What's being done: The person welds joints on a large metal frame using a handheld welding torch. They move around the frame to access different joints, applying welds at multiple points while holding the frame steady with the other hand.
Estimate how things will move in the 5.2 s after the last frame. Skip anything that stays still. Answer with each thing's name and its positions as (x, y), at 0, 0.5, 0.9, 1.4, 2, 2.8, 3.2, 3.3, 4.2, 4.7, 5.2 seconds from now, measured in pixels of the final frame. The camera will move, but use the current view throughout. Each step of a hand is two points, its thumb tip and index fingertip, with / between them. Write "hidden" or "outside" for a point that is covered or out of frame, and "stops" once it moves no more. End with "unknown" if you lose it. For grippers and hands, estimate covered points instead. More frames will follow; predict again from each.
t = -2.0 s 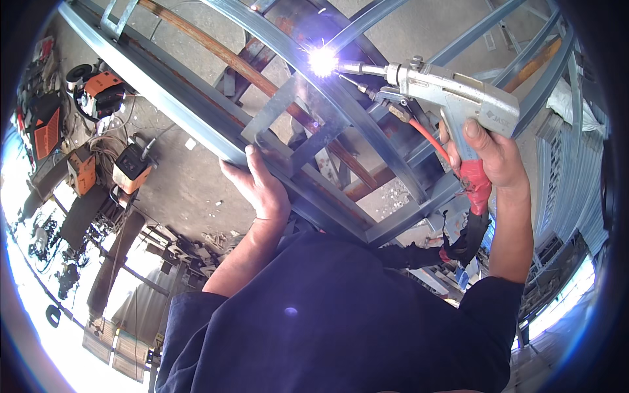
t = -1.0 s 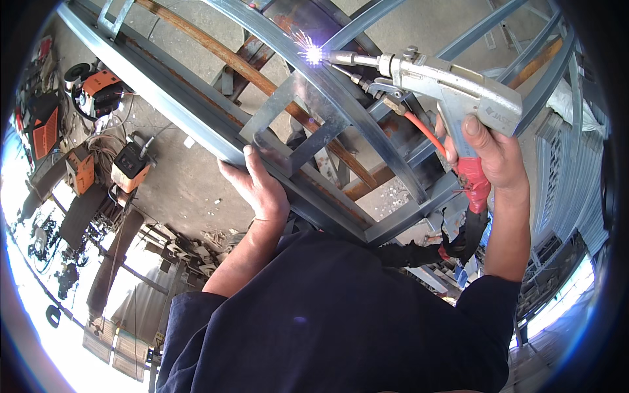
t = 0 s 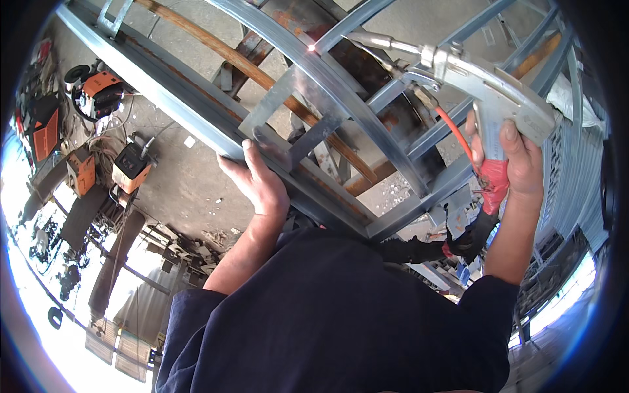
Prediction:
silver handheld welding torch: (487, 91) (479, 145) (478, 146) (477, 147) (479, 148) (480, 154) (489, 159) (499, 168) (484, 191) stops
thick black torch cable: (415, 251) (416, 260) (418, 261) (418, 260) (421, 262) (421, 262) (419, 264) (420, 266) (421, 274) stops
left hand: (248, 142)/(233, 138) (241, 139)/(235, 141) (242, 137)/(234, 138) (241, 138)/(235, 138) (238, 137)/(230, 139) (239, 138)/(227, 136) (240, 136)/(230, 136) (239, 135)/(230, 135) (233, 129)/(221, 133) stops
right hand: (507, 124)/(476, 99) (490, 171)/(469, 149) (488, 169)/(465, 145) (489, 173)/(465, 146) (489, 174)/(468, 151) (488, 180)/(469, 155) (496, 187)/(478, 162) (504, 194)/(485, 171) (489, 214)/(473, 190) stops

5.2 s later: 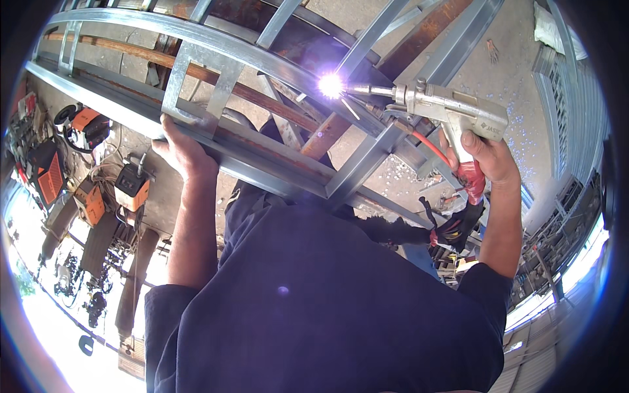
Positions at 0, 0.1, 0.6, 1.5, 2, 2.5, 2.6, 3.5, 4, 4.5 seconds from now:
silver handheld welding torch: (454, 109) (454, 111) (454, 113) (505, 189) (421, 247) (429, 172) (412, 130) (399, 76) (396, 74) (432, 131)
thick black torch cable: (395, 231) (395, 232) (394, 232) (351, 266) (302, 302) (285, 243) (321, 235) (353, 183) (349, 180) (304, 211)
left hand: (165, 114)/(166, 123) (165, 114)/(166, 123) (165, 114)/(166, 123) (169, 105)/(166, 112) (180, 126)/(186, 125) (172, 101)/(163, 75) stops
right hand: (465, 135)/(442, 117) (465, 136)/(441, 118) (466, 140)/(441, 117) (499, 232)/(476, 201) (397, 266)/(402, 245) (392, 236)/(419, 183) (384, 182)/(403, 142) (395, 114)/(389, 95) (389, 110)/(386, 97) (412, 175)/(417, 142)

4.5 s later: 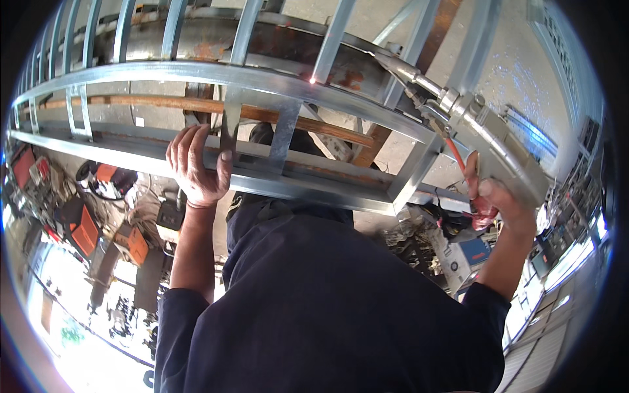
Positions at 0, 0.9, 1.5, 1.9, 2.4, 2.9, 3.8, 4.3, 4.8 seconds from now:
silver handheld welding torch: (486, 142) (393, 206) (393, 202) (392, 203) (391, 208) (389, 213) (435, 210) (427, 217) (418, 217)
thick black torch cable: (392, 228) (341, 261) (333, 244) (329, 244) (327, 243) (328, 243) (387, 241) (394, 254) hidden
left hand: (226, 149)/(204, 124) (235, 155)/(232, 129) (240, 159)/(238, 135) (238, 158)/(238, 138) (238, 157)/(239, 138) (239, 157)/(238, 136) (213, 125)/(196, 100) (214, 130)/(197, 105) (216, 133)/(202, 108)
right hand: (478, 186)/(473, 149) (372, 211)/(416, 200) (372, 203)/(418, 199) (371, 205)/(415, 198) (371, 210)/(411, 202) (367, 214)/(409, 208) (416, 221)/(424, 201) (408, 225)/(440, 205) (398, 222)/(436, 205)

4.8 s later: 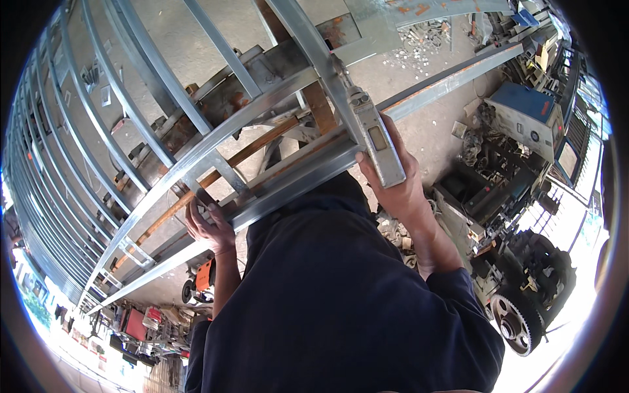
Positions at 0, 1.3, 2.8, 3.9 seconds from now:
silver handheld welding torch: (375, 138) (374, 140) (380, 151) (517, 323)
thick black torch cable: hidden (366, 206) (364, 202) (367, 300)
left hand: (210, 205)/(192, 198) (211, 204)/(196, 197) (211, 203)/(197, 196) (345, 242)/(359, 204)
right hand: (363, 158)/(381, 112) (361, 159)/(382, 116) (366, 170)/(384, 130) (501, 341)/(515, 293)

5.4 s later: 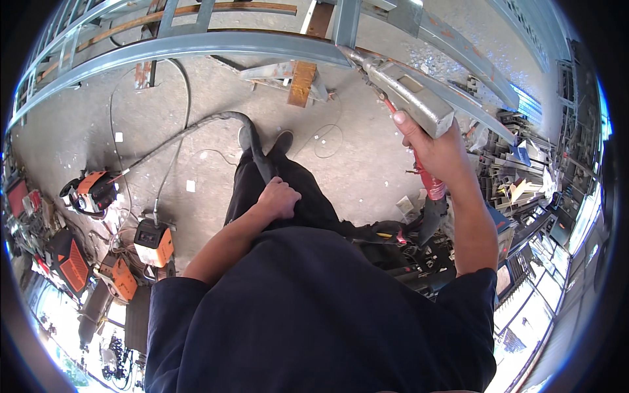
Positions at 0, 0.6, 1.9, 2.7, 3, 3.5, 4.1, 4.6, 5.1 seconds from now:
silver handheld welding torch: (408, 96) (407, 95) (415, 96) (413, 96) (415, 98) (417, 102) (420, 107) (423, 113) (431, 130)
right hand: (396, 114)/(400, 105) (392, 114)/(402, 106) (398, 114)/(403, 106) (396, 114)/(401, 107) (398, 117)/(405, 111) (400, 121)/(410, 111) (405, 125)/(410, 121) (407, 130)/(413, 123) (416, 148)/(420, 140)

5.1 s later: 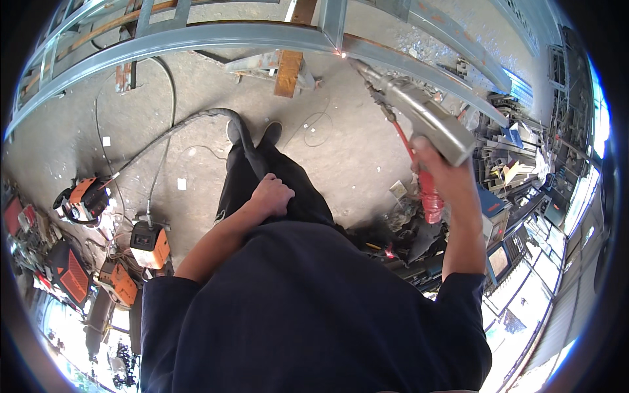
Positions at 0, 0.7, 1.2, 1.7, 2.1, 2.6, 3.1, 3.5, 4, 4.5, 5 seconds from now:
silver handheld welding torch: (427, 118) (427, 92) (426, 79) (424, 79) (423, 80) (425, 82) (427, 85) (428, 88) (430, 91) (433, 94) (432, 96)
thick black torch cable: (257, 161) (261, 143) (268, 148) (271, 151) stops
left hand: (281, 207)/(285, 201) (278, 193)/(284, 187) (293, 195)/(297, 189) stops
right hand: (412, 137)/(415, 128) (428, 106)/(415, 100) (426, 95)/(414, 95) (425, 93)/(414, 100) (425, 95)/(410, 92) (428, 95)/(413, 98) (428, 98)/(417, 105) (429, 102)/(417, 108) (431, 105)/(418, 108) (436, 109)/(420, 109) (433, 111)/(420, 108)

